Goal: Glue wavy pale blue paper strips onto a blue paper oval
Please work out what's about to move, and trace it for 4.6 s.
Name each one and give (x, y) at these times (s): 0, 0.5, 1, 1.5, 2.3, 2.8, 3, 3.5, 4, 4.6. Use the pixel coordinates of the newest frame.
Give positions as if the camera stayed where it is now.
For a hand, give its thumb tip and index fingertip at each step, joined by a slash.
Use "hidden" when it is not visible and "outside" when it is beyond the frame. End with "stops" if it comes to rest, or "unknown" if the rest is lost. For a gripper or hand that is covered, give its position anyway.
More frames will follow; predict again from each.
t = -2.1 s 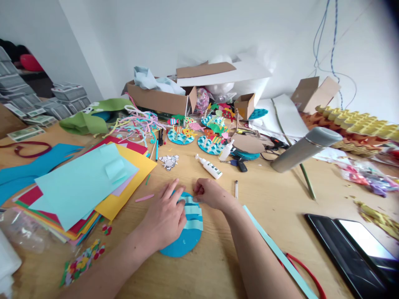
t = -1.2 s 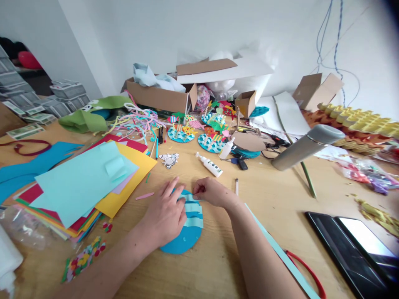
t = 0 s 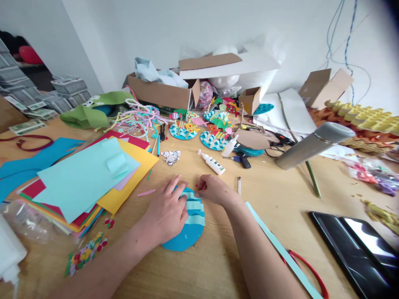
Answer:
right hand: (197, 196)/(200, 191) (198, 195)/(202, 189) (197, 195)/(201, 188) (197, 197)/(202, 188) (215, 212)/(200, 204) (208, 215)/(191, 207) (205, 217)/(188, 208) (198, 222)/(186, 210) (208, 218)/(194, 208) (194, 222)/(187, 211)

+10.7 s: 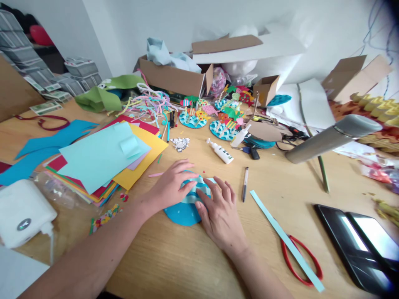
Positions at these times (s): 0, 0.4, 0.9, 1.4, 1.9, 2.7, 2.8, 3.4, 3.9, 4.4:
left hand: (194, 181)/(200, 176) (184, 163)/(191, 158) (178, 159)/(185, 151) (180, 165)/(188, 154) (179, 164)/(188, 154) (165, 153)/(174, 144) (166, 153)/(174, 144) (168, 155)/(177, 146) stops
right hand: (198, 202)/(195, 194) (196, 202)/(195, 192) (194, 201)/(193, 193) (199, 199)/(194, 191) (191, 202)/(192, 193) (193, 199)/(191, 195) (193, 198)/(190, 195) (200, 193)/(191, 192) (194, 200)/(191, 195) (199, 194)/(191, 194)

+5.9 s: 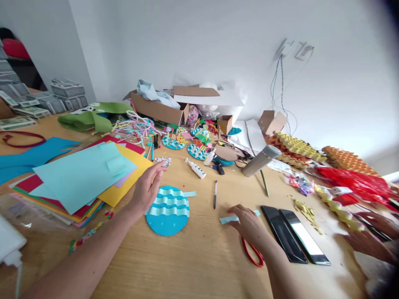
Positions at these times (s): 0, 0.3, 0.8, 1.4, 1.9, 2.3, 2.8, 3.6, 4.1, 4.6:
long pale blue paper strip: (240, 218) (241, 218) (241, 218) (238, 208) (197, 216) (198, 221) (176, 222) (164, 216) stops
left hand: (162, 171)/(166, 162) (164, 172)/(168, 162) (170, 173)/(173, 164) (168, 186)/(173, 177) (186, 207)/(180, 216) (175, 207)/(168, 217) (161, 209)/(160, 217) (125, 233)/(148, 214) (131, 233)/(151, 214) (132, 235)/(153, 214)
right hand: (234, 219)/(228, 215) (233, 221)/(229, 220) (234, 221)/(230, 218) (237, 208)/(233, 211) (197, 218)/(200, 222) (205, 233)/(204, 230) (174, 217)/(182, 225) (168, 214)/(175, 227) (167, 213)/(174, 227) (167, 217)/(172, 229)

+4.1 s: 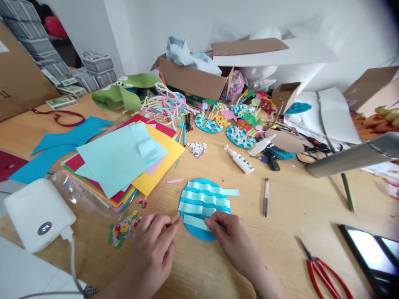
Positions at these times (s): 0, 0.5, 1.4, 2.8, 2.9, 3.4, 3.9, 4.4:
left hand: (165, 234)/(187, 217) (166, 235)/(188, 217) (172, 237)/(187, 223) (174, 238)/(191, 224) (173, 238)/(192, 226) (187, 231)/(189, 230) (189, 225)/(192, 227) (189, 226)/(193, 228)
right hand: (205, 218)/(213, 235) (204, 219)/(210, 235) (204, 219)/(207, 233) (207, 221)/(204, 230) (205, 222)/(204, 231) (203, 220)/(209, 238) (206, 220)/(204, 224) (205, 221)/(203, 222)

